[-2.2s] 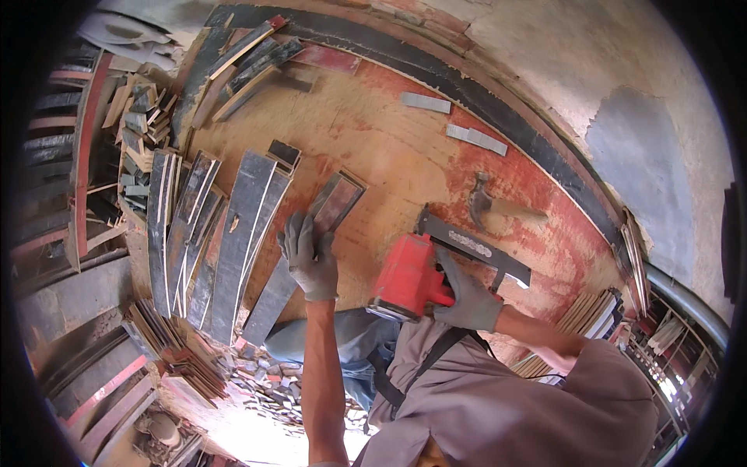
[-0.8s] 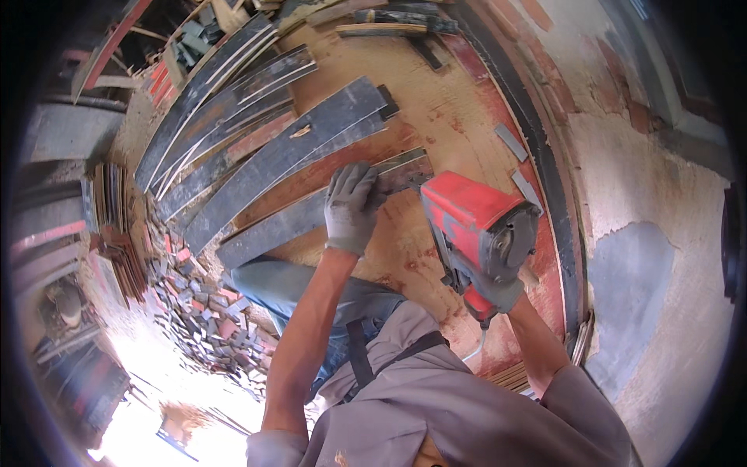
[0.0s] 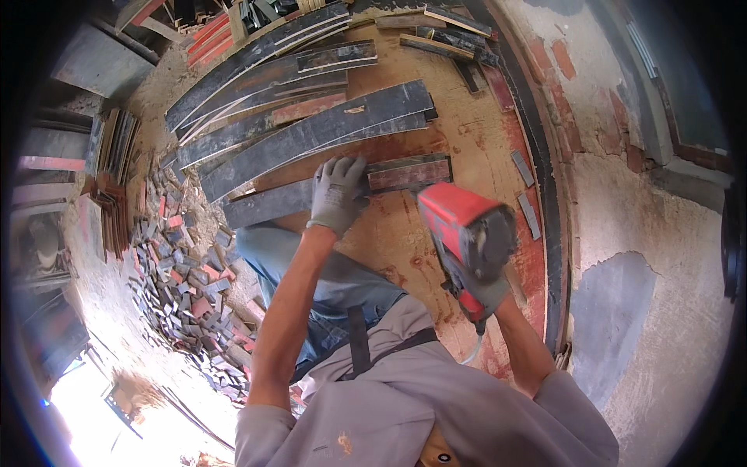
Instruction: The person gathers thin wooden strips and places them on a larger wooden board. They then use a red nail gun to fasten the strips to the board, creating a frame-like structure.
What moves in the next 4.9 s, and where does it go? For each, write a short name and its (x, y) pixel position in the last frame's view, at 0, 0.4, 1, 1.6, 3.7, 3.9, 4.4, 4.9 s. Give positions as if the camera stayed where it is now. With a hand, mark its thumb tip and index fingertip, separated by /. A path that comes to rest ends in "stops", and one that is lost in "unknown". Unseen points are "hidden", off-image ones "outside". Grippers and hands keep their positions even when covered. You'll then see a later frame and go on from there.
red nail gun: (467, 239) (444, 274) (441, 264) (441, 264) (418, 259) (422, 261) (470, 284) (476, 270)
dark plank with brownish-red strip: (333, 191) (353, 184) (392, 200) (251, 61) stops
dark plank with bright red strip: hidden hidden hidden (370, 188) (349, 188) (351, 188) (359, 184) (358, 185)
left hand: (367, 197)/(363, 157) (374, 198)/(375, 159) (403, 262)/(396, 196) (394, 237)/(395, 181) (402, 195)/(406, 157) stops
right hand: (439, 267)/(447, 233) (440, 296)/(461, 263) (359, 291)/(360, 258) (330, 272)/(326, 241) (405, 293)/(441, 260) (408, 294)/(443, 261) (453, 294)/(449, 278) (447, 300)/(453, 267)

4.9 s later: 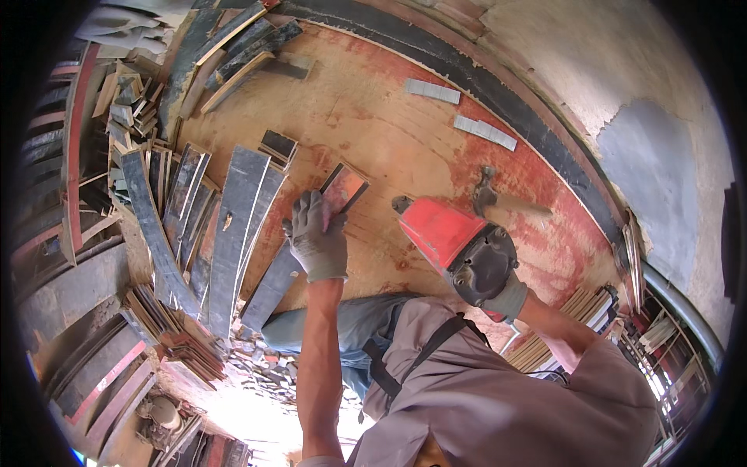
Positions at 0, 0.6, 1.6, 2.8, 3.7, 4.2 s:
red nail gun: (458, 245) (443, 213) (422, 224) (439, 260) stops
dark plank with bright red strip: (296, 251) (301, 251) (297, 249) (326, 264) (140, 262) (163, 256)
long black plank: hidden hidden hidden (333, 287) (340, 289) (297, 265)
left hand: (341, 217)/(317, 192) (347, 212)/(324, 187) (325, 244)/(290, 222) (364, 357)/(323, 288) (173, 299)/(119, 296) (322, 268)/(287, 237)
right hand: (447, 293)/(436, 252) (430, 249)/(428, 234) (415, 261)/(404, 221) (355, 363)/(333, 311) (329, 337)/(312, 310) (370, 287)/(358, 249)

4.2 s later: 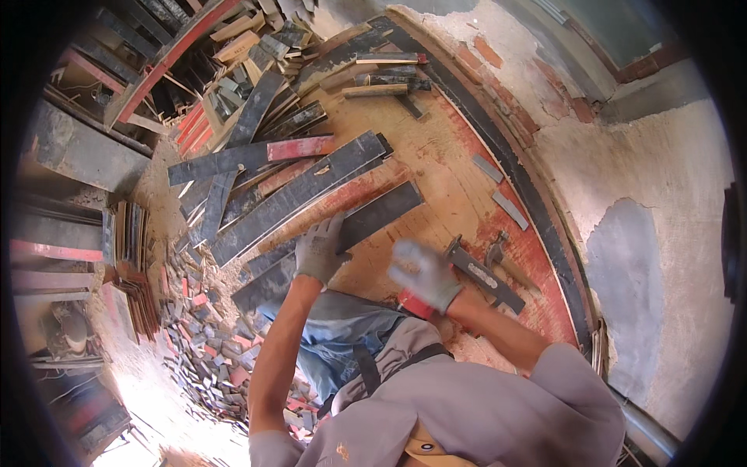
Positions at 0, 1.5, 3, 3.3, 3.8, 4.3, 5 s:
long black plank: (333, 242) (322, 174) (325, 219) (345, 230) (334, 231) (334, 226) (330, 234)
stack of long dark planks: (299, 196) (313, 187) (328, 219) (347, 229) (339, 229) (337, 227) (332, 235)
bunch of short wooden strips: (381, 76) (381, 76) (381, 76) (381, 76) (378, 73) (392, 121) (393, 146)
left hand: (350, 256)/(340, 214) (325, 191)/(316, 147) (241, 263)/(248, 253) (251, 260)/(253, 251) (368, 250)/(351, 191) (361, 234)/(352, 202) (355, 241)/(348, 213)
right hand: (392, 277)/(397, 244) (403, 126)/(417, 118) (392, 166)/(396, 166) (414, 170)/(434, 140) (374, 99)/(361, 61) (401, 151)/(375, 125) (390, 86)/(396, 66)

